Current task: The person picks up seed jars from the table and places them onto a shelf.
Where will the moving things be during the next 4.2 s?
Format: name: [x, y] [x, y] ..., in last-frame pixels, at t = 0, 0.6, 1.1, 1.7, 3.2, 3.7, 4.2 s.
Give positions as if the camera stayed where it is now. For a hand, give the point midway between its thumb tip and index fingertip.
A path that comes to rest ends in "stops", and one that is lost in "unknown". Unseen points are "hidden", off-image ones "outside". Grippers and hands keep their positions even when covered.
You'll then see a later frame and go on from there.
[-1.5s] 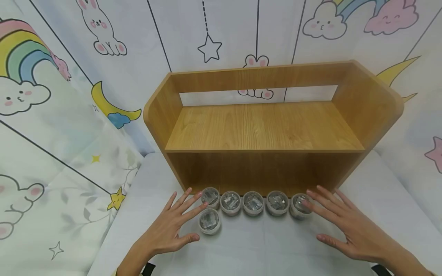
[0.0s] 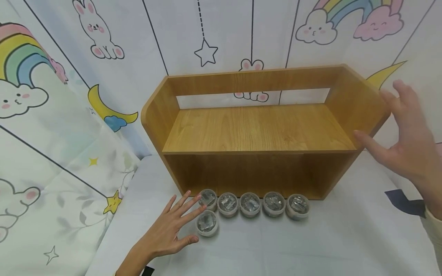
seed jar with yellow label: [208, 199] [208, 199] [208, 199] [208, 199] [206, 199] [200, 197] [197, 194]
left hand: [204, 223] [202, 222] [201, 217] [199, 203] [204, 206] [198, 205] [195, 204]
right hand: [366, 114] [366, 104] stops

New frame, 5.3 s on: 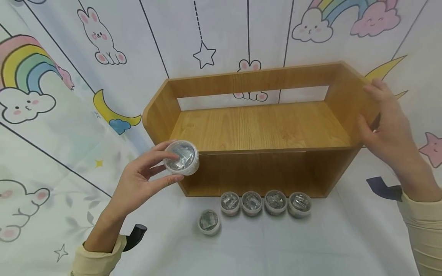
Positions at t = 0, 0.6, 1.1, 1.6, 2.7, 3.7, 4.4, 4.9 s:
seed jar with yellow label: [182, 158] [183, 124] [188, 120] [193, 125] stops
left hand: [179, 170] [182, 132] [189, 120] [194, 123] [190, 125] [188, 159] [195, 184] [203, 193]

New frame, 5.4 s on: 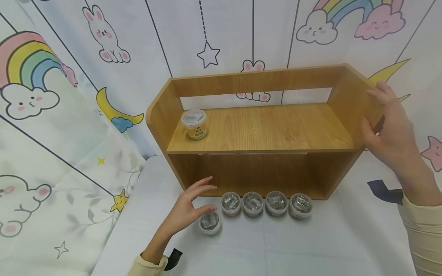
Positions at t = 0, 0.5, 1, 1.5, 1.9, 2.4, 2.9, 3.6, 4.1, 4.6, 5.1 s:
seed jar with red label: [231, 203] [231, 203] [231, 203] [231, 203] [230, 203] [231, 203] [229, 201] [231, 196] [235, 189] [240, 178] [244, 167]
left hand: [217, 200] [222, 202] [230, 205] [232, 209] [232, 210] [232, 209] [230, 207] [230, 204] [235, 198] [237, 188] [241, 178]

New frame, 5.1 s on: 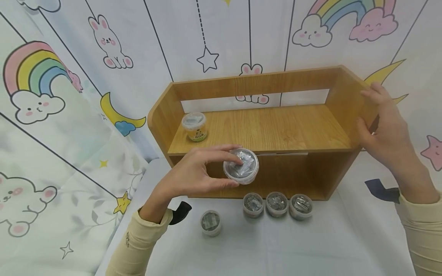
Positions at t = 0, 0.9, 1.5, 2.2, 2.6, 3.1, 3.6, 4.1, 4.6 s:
seed jar with red label: [241, 166] [247, 132] [248, 118] [246, 121] stops
left hand: [239, 177] [244, 140] [248, 120] [250, 121] [248, 121] [248, 121] [247, 117] [246, 125] [241, 151]

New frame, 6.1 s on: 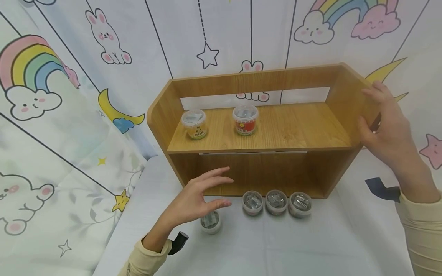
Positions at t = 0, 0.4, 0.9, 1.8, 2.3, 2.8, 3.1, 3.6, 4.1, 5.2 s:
left hand: [233, 195] [234, 198] [237, 205] [241, 202] [248, 201] [252, 204] [255, 206] [257, 208] [257, 209] [253, 206]

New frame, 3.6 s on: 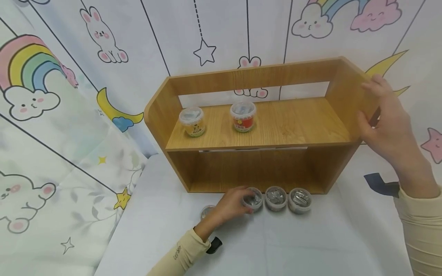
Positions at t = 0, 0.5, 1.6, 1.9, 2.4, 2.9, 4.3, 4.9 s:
seed jar with clear lid: [252, 199] [252, 199] [248, 196] [248, 192] [249, 184] [259, 178] [302, 125] [312, 107]
left hand: [256, 205] [256, 206] [252, 202] [252, 199] [253, 192] [263, 184] [304, 131] [316, 108]

